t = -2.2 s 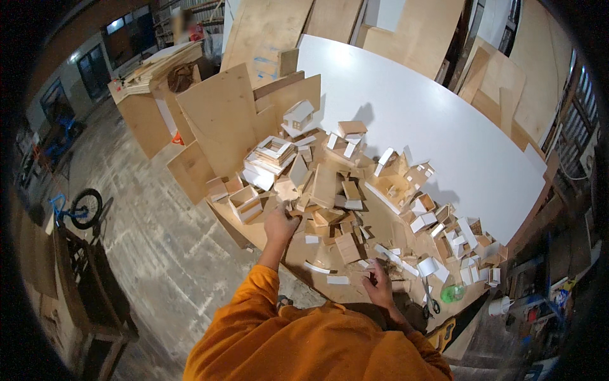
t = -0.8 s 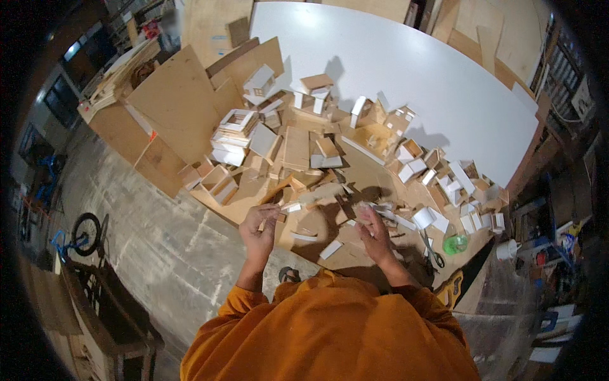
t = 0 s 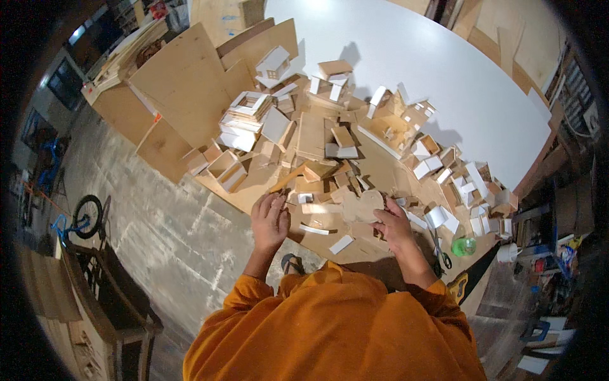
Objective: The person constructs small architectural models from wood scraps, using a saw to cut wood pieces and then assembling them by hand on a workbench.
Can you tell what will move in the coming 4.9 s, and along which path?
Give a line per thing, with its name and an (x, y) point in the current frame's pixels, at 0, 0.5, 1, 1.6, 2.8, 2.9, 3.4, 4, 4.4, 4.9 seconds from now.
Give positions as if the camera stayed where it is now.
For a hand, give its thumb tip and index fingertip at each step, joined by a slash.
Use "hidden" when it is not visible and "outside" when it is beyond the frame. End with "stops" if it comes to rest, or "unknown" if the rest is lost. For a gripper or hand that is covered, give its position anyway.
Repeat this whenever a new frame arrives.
guitar-shaped wooden cutout: (360, 206) (331, 133) (292, 139) stops
small rectangular wood strip: hidden (272, 152) (272, 152) (271, 146) (333, 225) (344, 232) (393, 260) (417, 267) (419, 255) (410, 238)
left hand: (282, 214)/(282, 197) (286, 211)/(284, 197) (293, 223)/(292, 204) (294, 224)/(294, 206) (328, 239)/(330, 224) (340, 245)/(339, 227) (379, 269)/(383, 250) (401, 275)/(404, 258) (414, 256)/(413, 259) (410, 232)/(414, 234)
right hand: (376, 209)/(375, 194) (345, 142)/(346, 131) (299, 154)/(288, 135) (277, 163)/(272, 137) (334, 237)/(343, 211) (352, 237)/(362, 212) (405, 257)/(414, 234) (425, 269)/(439, 243) (426, 268)/(437, 252) (430, 300)/(446, 290)

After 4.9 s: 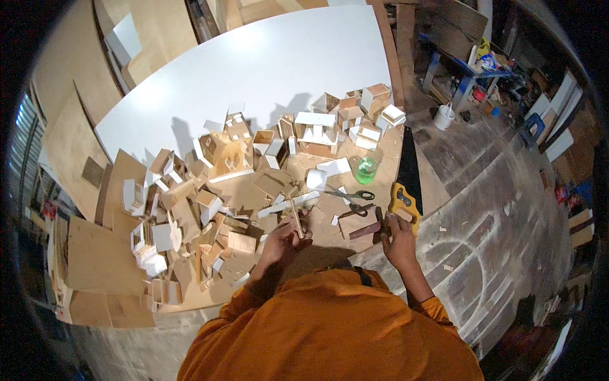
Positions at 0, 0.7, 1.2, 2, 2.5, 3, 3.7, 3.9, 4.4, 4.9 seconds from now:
small rectangular wood strip: (298, 221) (301, 230) (351, 215) (408, 195) (401, 195) (408, 194) (410, 199) stops
hand saw with yellow handle: (407, 186) (407, 186) (407, 182) (442, 198) (444, 194) (444, 206) (438, 227) (436, 231) (441, 231) (432, 231)
left hand: (292, 218)/(303, 214) (292, 229)/(307, 231) (341, 256)/(345, 253) (402, 200)/(406, 189) (399, 200)/(397, 192) (403, 201)/(401, 191) (407, 204)/(406, 194) (404, 203)/(404, 193) stops
right hand: (387, 234)/(390, 213) (396, 240)/(400, 223) (393, 231)/(404, 205) (442, 228)/(441, 226) (439, 227)/(436, 223) (442, 244)/(441, 245) (430, 268)/(431, 272) (424, 273)/(427, 277) (431, 273)/(431, 278) (419, 280)/(421, 280)

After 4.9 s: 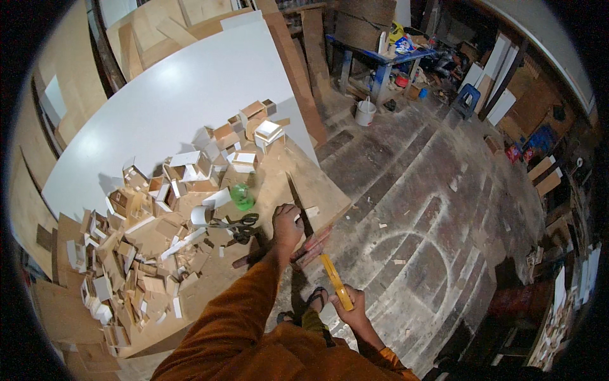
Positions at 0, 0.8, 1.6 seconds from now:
left hand: (299, 220)/(299, 211) (290, 216)/(290, 202) (298, 220)/(299, 213)

